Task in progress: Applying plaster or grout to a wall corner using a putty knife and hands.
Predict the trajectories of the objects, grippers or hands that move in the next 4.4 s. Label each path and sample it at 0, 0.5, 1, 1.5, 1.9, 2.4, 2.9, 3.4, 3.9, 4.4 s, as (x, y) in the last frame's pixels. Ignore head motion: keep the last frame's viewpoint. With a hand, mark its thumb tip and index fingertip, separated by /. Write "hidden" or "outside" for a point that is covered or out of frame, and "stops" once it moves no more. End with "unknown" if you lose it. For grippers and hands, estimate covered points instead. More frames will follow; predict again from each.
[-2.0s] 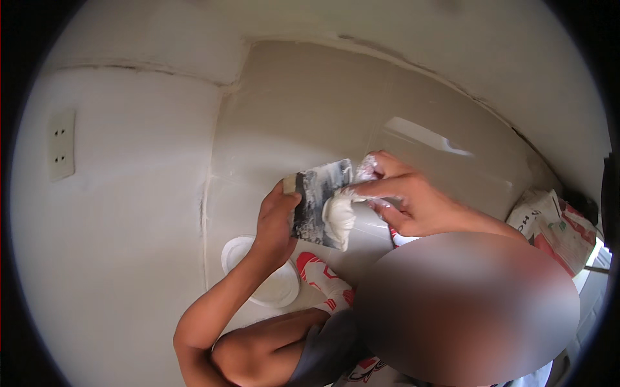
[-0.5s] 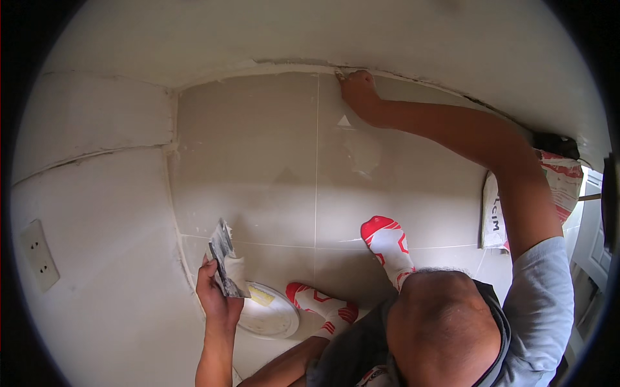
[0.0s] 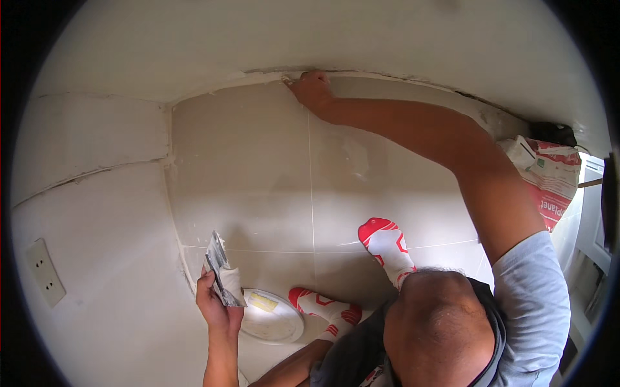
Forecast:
metal putty knife with white plaster: (222, 271) (234, 270) (243, 286) (294, 266) (281, 276) (289, 275) (286, 269) (283, 266) (282, 259) (274, 253)
left hand: (211, 268)/(216, 266) (221, 268)/(224, 265) (229, 284)/(232, 271) (271, 269)/(281, 245) (266, 272)/(277, 245) (267, 268)/(273, 247) (262, 262)/(268, 244) (263, 265)/(275, 241) (267, 258)/(279, 246) (253, 256)/(262, 235)
right hand: (317, 89)/(289, 77) (390, 91)/(366, 73) (443, 95)/(424, 79) (384, 256)/(345, 229) (366, 262)/(329, 249) (368, 272)/(331, 272) (377, 275)/(335, 274) (362, 245)/(321, 242) (344, 262)/(307, 253) (344, 276)/(312, 263)

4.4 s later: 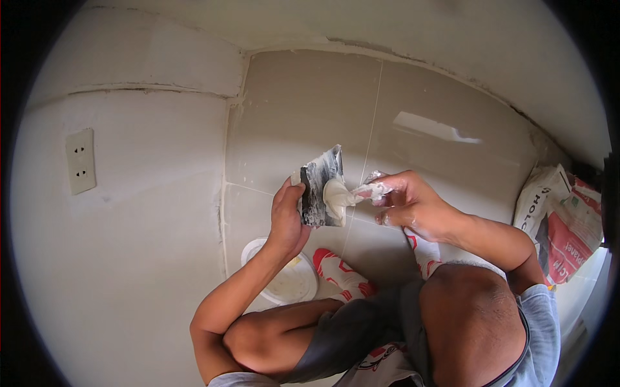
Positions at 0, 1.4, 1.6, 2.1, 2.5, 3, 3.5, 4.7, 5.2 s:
metal putty knife with white plaster: (323, 190) (302, 193) (305, 194) (304, 195) (298, 197) (299, 195) (295, 195) (352, 200) (350, 198)
left hand: (303, 186)/(316, 171) (290, 187)/(299, 178) (291, 186)/(301, 177) (289, 187)/(299, 180) (284, 187)/(292, 183) (284, 187)/(293, 183) (282, 187)/(290, 185) (324, 189)/(339, 177) (328, 190)/(343, 180)
right hand: (383, 224)/(358, 201) (464, 103)/(449, 82) (464, 98)/(448, 79) (464, 97)/(445, 79) (503, 119)/(490, 100) (454, 96)/(438, 76) (482, 106)/(472, 93) (414, 205)/(393, 175) (406, 206)/(385, 187)

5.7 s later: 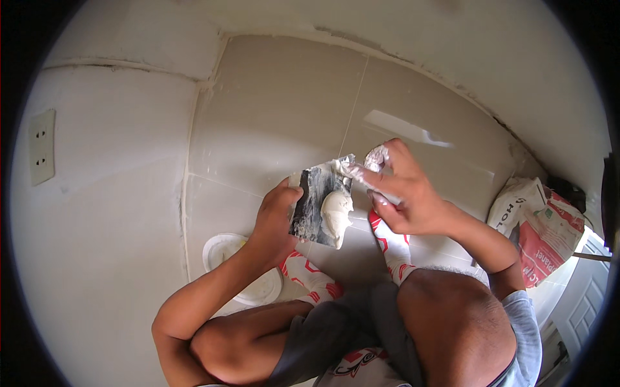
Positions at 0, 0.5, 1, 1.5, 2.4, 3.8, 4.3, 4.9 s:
metal putty knife with white plaster: (322, 201) (314, 205) (278, 200) (274, 204) (268, 205) (315, 197) (323, 198) (315, 194)
left hand: (298, 190)/(317, 177) (290, 193)/(299, 178) (259, 195)/(273, 182) (256, 197)/(271, 184) (252, 199)/(267, 186) (293, 183)/(307, 169) (305, 188)/(321, 175) (299, 185)/(316, 171)
right hand: (386, 197)/(361, 181) (384, 196)/(357, 176) (410, 83)/(392, 65) (455, 104)/(438, 85) (440, 97)/(420, 79) (398, 214)/(383, 182) (382, 220)/(364, 192) (391, 202)/(375, 182)

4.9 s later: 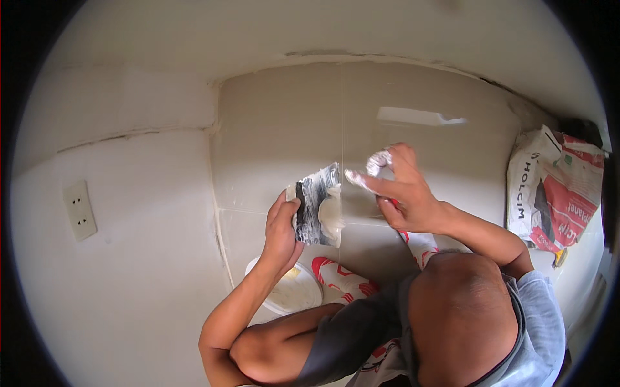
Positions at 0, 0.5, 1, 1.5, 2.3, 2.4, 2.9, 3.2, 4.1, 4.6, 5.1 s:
metal putty knife with white plaster: (317, 205) (284, 200) (275, 203) (269, 206) (270, 208) (272, 206) (296, 203) (311, 205) (292, 205) stops
left hand: (300, 201)/(313, 185) (272, 194)/(280, 186) (261, 197)/(268, 196) (254, 202)/(261, 200) (255, 203)/(261, 201) (259, 201)/(266, 200) (283, 198)/(295, 193) (292, 198)/(304, 182) (276, 205)/(287, 192) stops
right hand: (386, 195)/(359, 183) (438, 99)/(454, 94) (458, 88)/(474, 87) (457, 89)/(472, 87) (399, 78)/(419, 72) (368, 93)/(384, 78) (359, 208)/(331, 190) (365, 195)/(338, 175) (453, 85)/(434, 72) (450, 87)/(430, 74) (455, 82)/(438, 70)

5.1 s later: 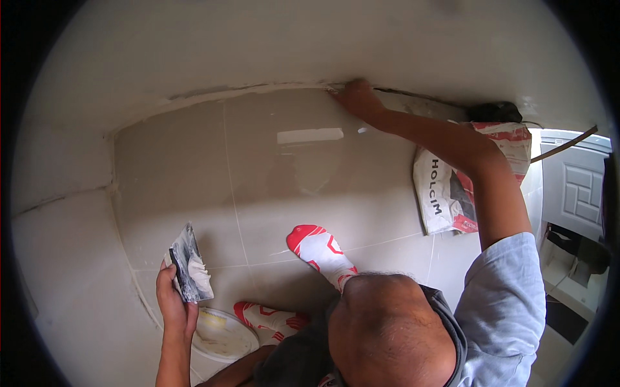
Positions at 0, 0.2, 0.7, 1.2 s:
metal putty knife with white plaster: (189, 266) (189, 265) (195, 264) (229, 267)
left hand: (171, 264)/(179, 249) (173, 263)/(181, 249) (178, 262)/(186, 247) (210, 259)/(222, 240)
right hand: (347, 96)/(329, 87) (366, 95)/(348, 88) (385, 124)/(372, 110) (290, 271)/(244, 261)

